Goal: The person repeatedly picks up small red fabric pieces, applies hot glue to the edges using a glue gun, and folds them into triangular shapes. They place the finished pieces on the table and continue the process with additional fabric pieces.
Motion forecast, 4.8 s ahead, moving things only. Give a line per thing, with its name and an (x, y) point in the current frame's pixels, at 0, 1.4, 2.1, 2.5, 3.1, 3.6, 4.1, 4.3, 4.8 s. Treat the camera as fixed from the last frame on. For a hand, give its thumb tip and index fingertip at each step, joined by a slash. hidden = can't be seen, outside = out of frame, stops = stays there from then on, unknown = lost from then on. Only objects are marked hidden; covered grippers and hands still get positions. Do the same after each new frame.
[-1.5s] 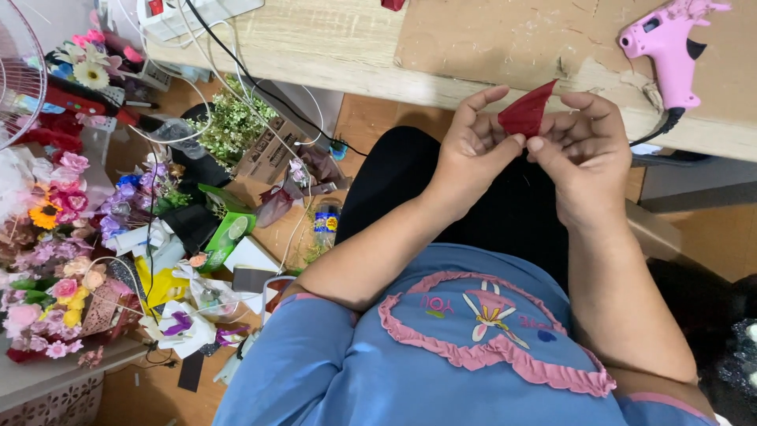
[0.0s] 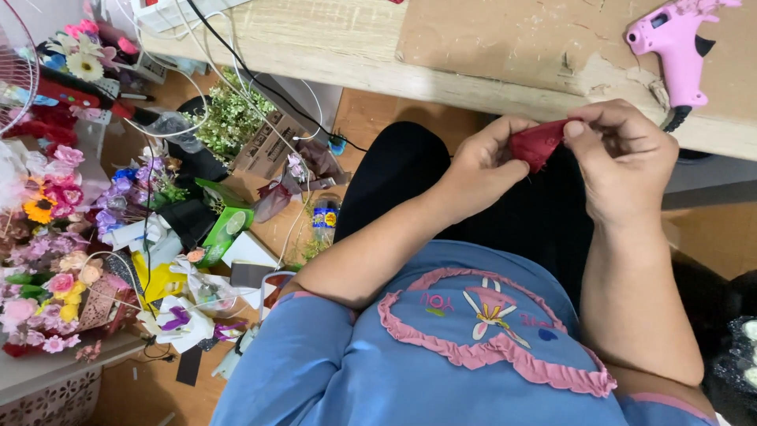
red satin fabric piece: (538, 142) (520, 156) (546, 125) (543, 117) (544, 120) (546, 120) (538, 42) hidden hidden
left hand: (527, 165)/(545, 134) (530, 144)/(532, 151) (525, 145)/(537, 108) (524, 134)/(523, 138) (525, 133)/(518, 144) (527, 136)/(523, 144) (510, 64)/(512, 66) outside outside
right hand: (569, 120)/(576, 114) (557, 154)/(545, 143) (555, 141)/(577, 102) (548, 150)/(565, 105) (553, 132)/(557, 143) (562, 127)/(591, 94) (633, 100)/(630, 89) (720, 65)/(743, 68) outside

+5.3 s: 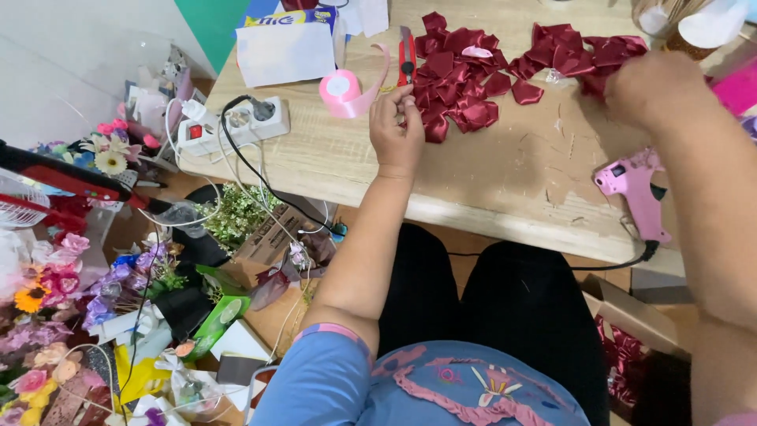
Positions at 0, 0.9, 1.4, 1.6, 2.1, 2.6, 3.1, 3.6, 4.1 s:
red satin fabric piece: hidden (538, 229) (507, 232) (508, 225) (504, 199) (526, 211) (531, 244) (497, 223) (494, 227)
pink hot glue gun: (633, 187) (633, 187) (633, 187) (638, 182) (734, 201) (637, 249) (613, 247) (567, 273) (545, 266)
left hand: (408, 103)/(412, 89) (529, 187)/(554, 194) (505, 219)/(519, 210) (499, 215)/(500, 212) (481, 211)/(472, 203) (500, 224)/(493, 219) (528, 246)/(534, 228) (488, 214)/(490, 206) (488, 213)/(491, 206)
right hand: (602, 99)/(633, 118) (575, 192)/(561, 209) (615, 202)/(660, 191) (615, 196)/(645, 192) (684, 226)/(748, 200) (565, 238)/(588, 228) (553, 250)/(571, 248) (529, 272)/(547, 282) (519, 275)/(540, 273)

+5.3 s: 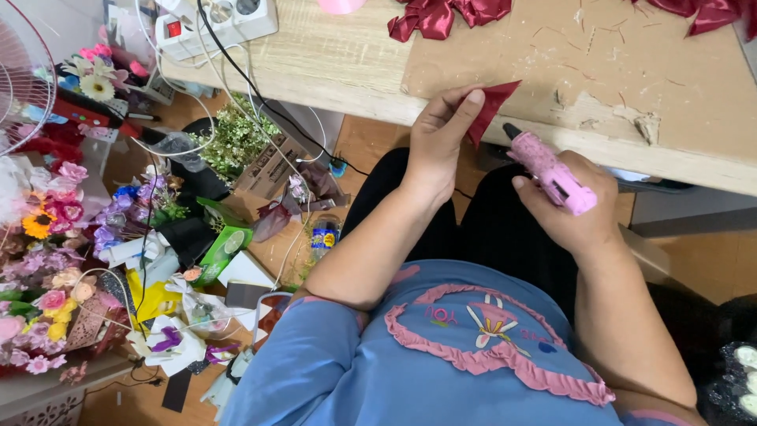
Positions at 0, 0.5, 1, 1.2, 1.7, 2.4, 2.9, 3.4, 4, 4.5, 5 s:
red satin fabric piece: (490, 105) (500, 114) (500, 116) (501, 115) (490, 109) (520, 121) (523, 130) (542, 123) stops
pink hot glue gun: (548, 170) (529, 177) (534, 178) (533, 179) (590, 143) (673, 86) stops
left hand: (478, 96)/(479, 87) (491, 102)/(491, 90) (491, 103)/(492, 91) (490, 103)/(492, 90) (477, 99)/(482, 90) (504, 112)/(506, 105) (511, 122)/(515, 109) (530, 143)/(518, 109) (536, 155)/(522, 117) stops
right hand: (520, 177)/(550, 186) (512, 183)/(528, 184) (518, 182)/(532, 184) (516, 183)/(532, 185) (558, 164)/(582, 165) (531, 164)/(533, 163) (518, 166)/(510, 174) (545, 159)/(545, 156) (552, 150)/(558, 147) (553, 149)/(577, 146) (559, 151)/(595, 142)

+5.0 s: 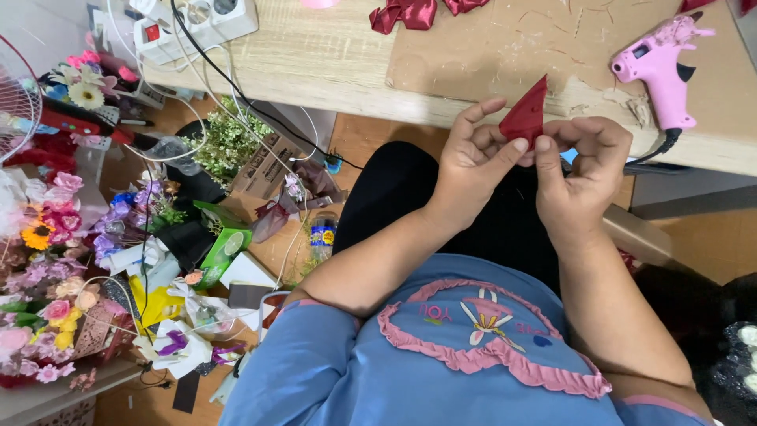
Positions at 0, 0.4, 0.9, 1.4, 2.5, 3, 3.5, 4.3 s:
red satin fabric piece: (526, 114) (529, 115) (526, 115) (527, 120) (527, 129) (534, 164) (528, 173) (521, 175)
left hand: (521, 146)/(505, 104) (532, 155)/(509, 105) (525, 149)/(506, 107) (525, 153)/(522, 131) (512, 136)/(517, 129) (526, 156)/(524, 162) stops
right hand: (545, 139)/(580, 128) (547, 140)/(584, 130) (537, 145)/(586, 123) (539, 146)/(592, 134) (537, 147)/(583, 122) (558, 142)/(565, 128) (554, 155)/(555, 148) (549, 156)/(544, 157)

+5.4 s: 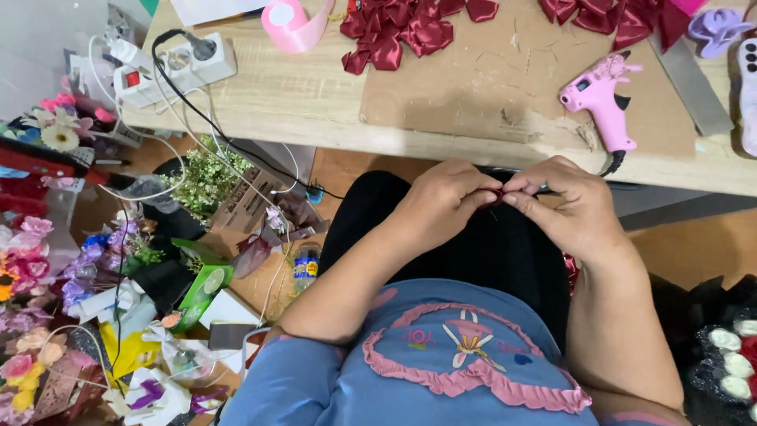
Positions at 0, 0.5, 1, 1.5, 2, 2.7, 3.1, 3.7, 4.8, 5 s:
red satin fabric piece: (498, 195) (495, 204) (497, 174) (498, 166) (500, 167) (501, 167) (501, 167) (496, 155) hidden hidden
left hand: (492, 196)/(500, 183) (493, 202)/(494, 196) (479, 172)/(477, 138) (481, 181)/(476, 140) (481, 179)/(475, 138) (478, 178)/(471, 138) (478, 176)/(472, 139) (473, 164)/(468, 131) (373, 34)/(382, 23) (380, 44)/(387, 33)
right hand: (506, 199)/(509, 189) (506, 208)/(504, 185) (518, 185)/(533, 155) (518, 176)/(539, 142) (514, 179)/(537, 141) (515, 182)/(539, 141) (518, 183)/(543, 141) (533, 172)/(548, 137) (544, 163)/(553, 136) (649, 132)/(670, 105)

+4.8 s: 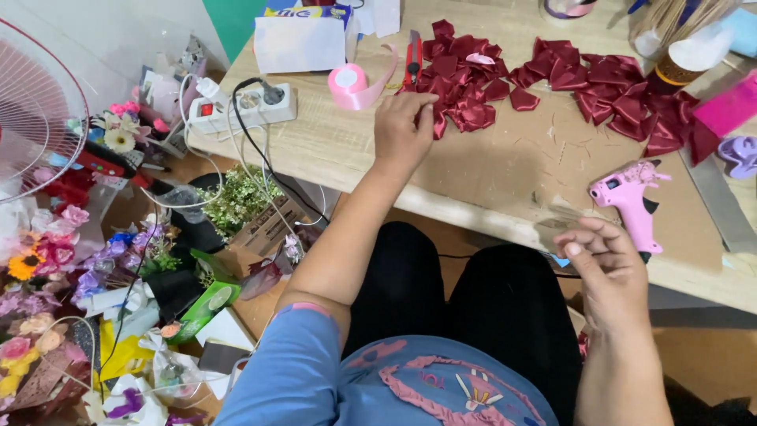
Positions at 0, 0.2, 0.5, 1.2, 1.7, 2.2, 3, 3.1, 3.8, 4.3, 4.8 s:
red satin fabric piece: hidden hidden hidden hidden (655, 79) (595, 196) (533, 221) (526, 244) (503, 225) (498, 216) (485, 208)
pink hot glue gun: (626, 196) (626, 196) (626, 196) (626, 196) (626, 196) (626, 196) (626, 196) (626, 196) (627, 189) (703, 218) (548, 252)
left hand: (427, 106)/(437, 98) (430, 113)/(437, 105) (433, 117)/(435, 105) (425, 109)/(427, 97) (423, 107)/(425, 94) (455, 140)/(459, 124) (507, 231)/(513, 209) (517, 248)/(523, 218) (500, 218)/(502, 210) (494, 213)/(496, 197) (473, 203)/(479, 184)
right hand: (570, 245)/(581, 222) (674, 235)/(695, 213) outside (639, 119)/(625, 114) (675, 91)/(676, 70) (629, 185)/(623, 192) (553, 239)/(587, 210) (543, 261)/(560, 223) (608, 210)/(650, 192) (669, 227)/(667, 203) (519, 273)/(521, 260)

